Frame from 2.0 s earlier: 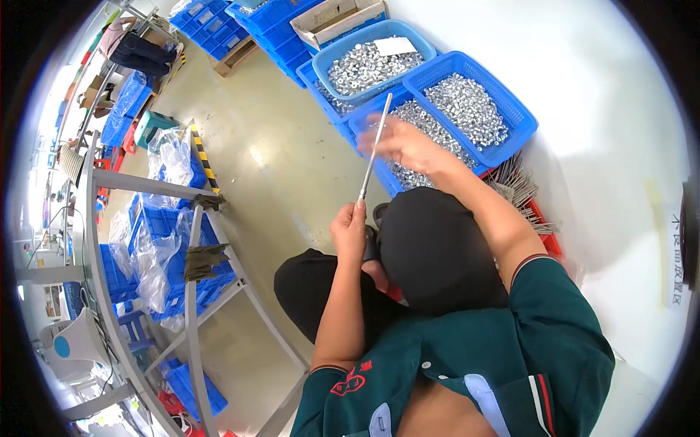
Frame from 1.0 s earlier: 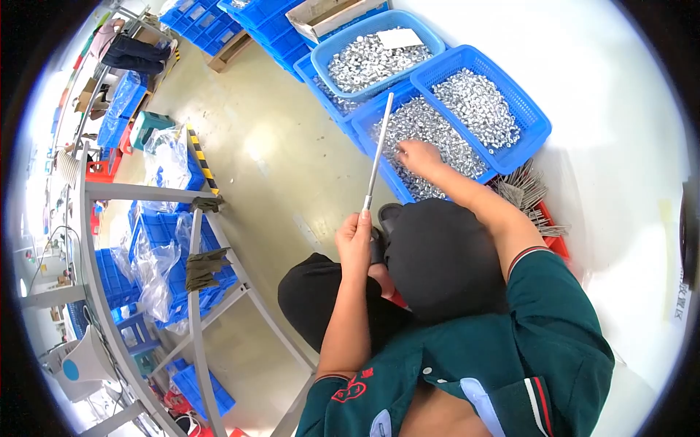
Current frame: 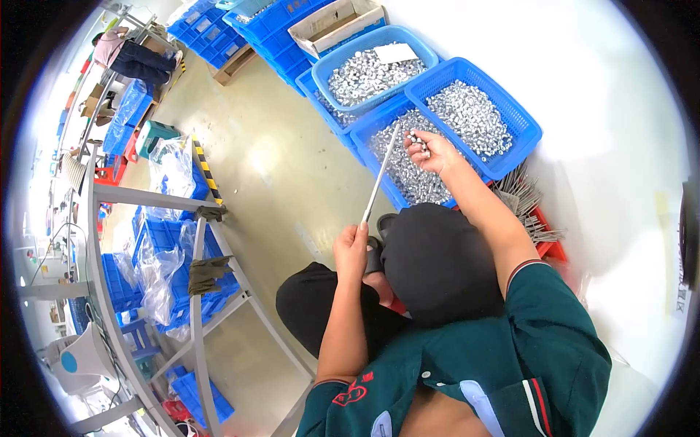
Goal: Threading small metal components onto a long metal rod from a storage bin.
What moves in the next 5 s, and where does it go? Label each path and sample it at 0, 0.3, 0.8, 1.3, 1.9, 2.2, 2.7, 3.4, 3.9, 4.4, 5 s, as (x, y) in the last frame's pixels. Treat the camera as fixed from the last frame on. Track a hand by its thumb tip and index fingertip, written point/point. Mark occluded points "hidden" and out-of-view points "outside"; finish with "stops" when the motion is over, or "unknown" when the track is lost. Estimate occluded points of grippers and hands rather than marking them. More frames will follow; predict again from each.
long metal rod: (381, 174) (378, 176) (386, 180) (387, 181) (384, 176) (383, 173) (393, 169) (395, 162) (385, 160) (377, 150) (380, 171)
handful of small metal components: (420, 144) (419, 141) (420, 140) (418, 141) (414, 144) (415, 140) (422, 131) (422, 127) (402, 147) (405, 175) (423, 141)
left hand: (363, 223)/(365, 240) (361, 226)/(363, 244) (365, 227)/(365, 242) (366, 226)/(366, 242) (366, 224)/(367, 240) (365, 223)/(368, 240) (375, 219)/(378, 235) (376, 217)/(379, 235) (374, 214)/(378, 233) (371, 203)/(375, 223) (365, 220)/(368, 236)
right hand: (414, 130)/(407, 135) (412, 127)/(407, 132) (417, 120)/(409, 131) (415, 118)/(404, 129) (408, 118)/(397, 128) (404, 114)/(396, 125) (412, 111)/(407, 122) (411, 106)/(402, 112) (391, 130)/(385, 137) (389, 163)/(388, 172) (416, 124)/(411, 132)

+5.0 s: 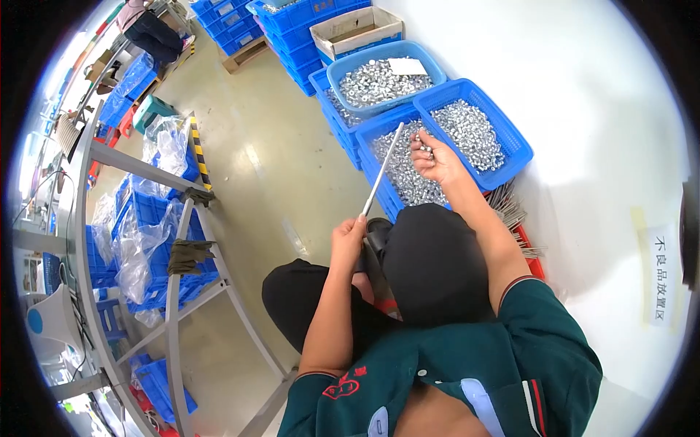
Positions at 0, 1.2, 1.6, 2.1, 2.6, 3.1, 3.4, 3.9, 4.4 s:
long metal rod: (382, 170) (403, 169) (408, 165) (395, 145) (391, 145) (388, 163) (392, 171) (384, 176) (375, 177)
handful of small metal components: (424, 149) (442, 133) (443, 133) (407, 178) (423, 157) (422, 144) (426, 144) (426, 155) (419, 171)
left hand: (362, 215)/(363, 232) (375, 213)/(372, 229) (383, 211)/(382, 230) (381, 192)/(384, 208) (376, 193)/(382, 210) (370, 207)/(370, 224) (369, 212)/(368, 228) (364, 215)/(363, 231) (354, 216)/(356, 229)
right hand: (421, 132)/(415, 138) (430, 117)/(428, 123) (432, 114)/(428, 119) (389, 169)/(388, 173) (415, 146)/(409, 152) (423, 125)/(413, 137) (427, 123)/(418, 134) (422, 137)/(415, 145) (412, 152)/(409, 159)

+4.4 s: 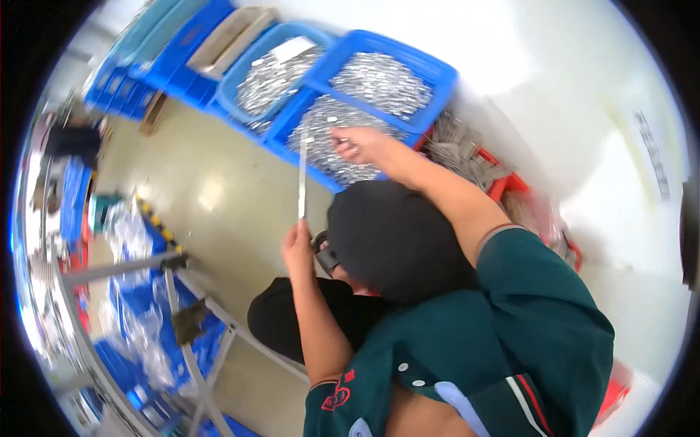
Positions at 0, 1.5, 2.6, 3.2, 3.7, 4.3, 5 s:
long metal rod: (303, 175) (309, 158) (313, 164) (304, 155) (315, 161) (301, 151) (316, 160)
handful of small metal components: (347, 144) (493, 170) (328, 115) (340, 111) (337, 108) (330, 131) (337, 111)
left hand: (300, 222)/(308, 233) (307, 209)/(313, 224) (309, 216)/(317, 229) (305, 211)/(313, 225) (310, 216)/(315, 229) (304, 209)/(311, 222) (310, 216)/(316, 229)
right hand: (330, 130)/(331, 138) (488, 151)/(480, 160) (306, 114)/(310, 121) (324, 103)/(322, 111) (319, 94)/(317, 105) (313, 125)/(316, 134) (323, 86)/(318, 101)

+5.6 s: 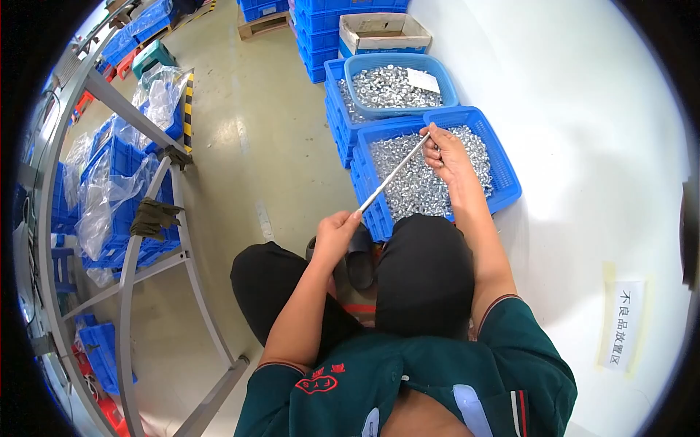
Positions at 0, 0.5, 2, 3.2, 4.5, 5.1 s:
long metal rod: (394, 174) (393, 161) (393, 178) (395, 178) (392, 165) (384, 159)
handful of small metal components: (436, 150) (406, 181) (436, 154) (438, 158) (423, 163) (414, 174)
right hand: (432, 125)/(423, 134) (394, 167)/(391, 177) (431, 136)/(423, 141) (440, 137)/(433, 139) (413, 144)/(405, 148) (411, 163)/(406, 166)

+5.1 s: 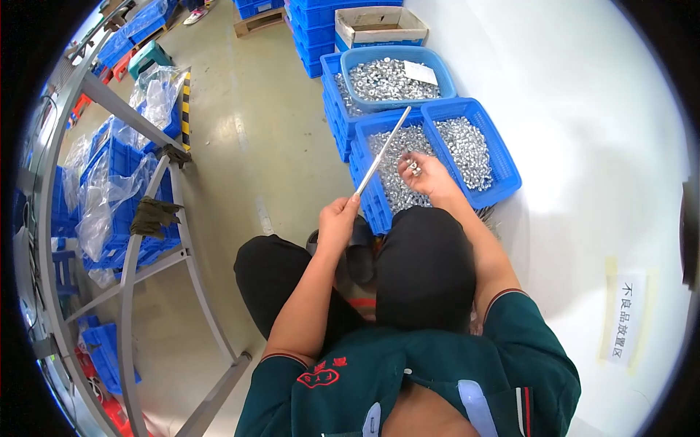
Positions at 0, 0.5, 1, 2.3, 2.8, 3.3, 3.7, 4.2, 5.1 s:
long metal rod: (383, 151) (391, 161) (391, 171) (385, 170) (391, 170) (386, 160) (387, 165) stops
handful of small metal components: (413, 166) (429, 150) (432, 152) (430, 152) (436, 151) (406, 172) (430, 151) (435, 150) (437, 145)
left hand: (358, 196)/(357, 212) (356, 203)/(349, 220) (355, 208)/(347, 223) (352, 207)/(344, 223) (354, 208)/(347, 220) (353, 202)/(347, 215) (352, 206)/(345, 220) stops
right hand: (411, 154)/(406, 158) (433, 137)/(424, 142) (433, 131)/(424, 135) (430, 136)/(421, 141) (433, 129)/(424, 132) (400, 165)/(391, 164) (431, 134)/(424, 140) (436, 129)/(427, 134) (439, 128)/(432, 136)

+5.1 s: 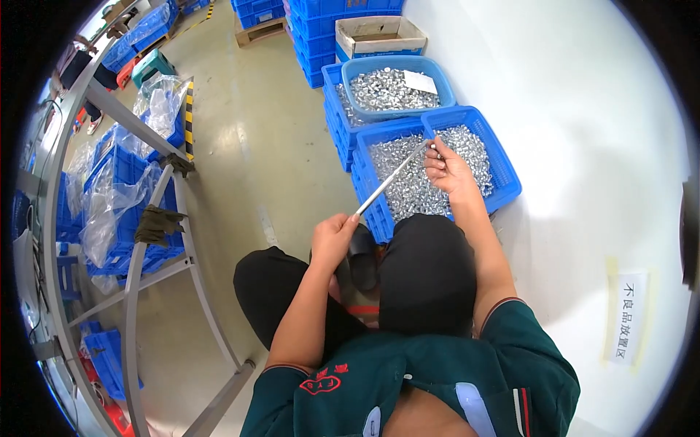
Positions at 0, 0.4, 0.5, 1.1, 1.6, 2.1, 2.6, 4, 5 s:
handful of small metal components: (436, 154) (438, 155) (438, 157) (417, 174) (429, 154) (434, 163) (422, 170) (413, 173) (427, 159)
right hand: (438, 137)/(432, 145) (435, 134)/(431, 145) (431, 134)/(429, 146) (411, 159)/(403, 164) (433, 144)/(426, 149) (431, 140)/(427, 146) (417, 154)/(412, 165) (404, 163)/(403, 169) (429, 152)/(419, 151)

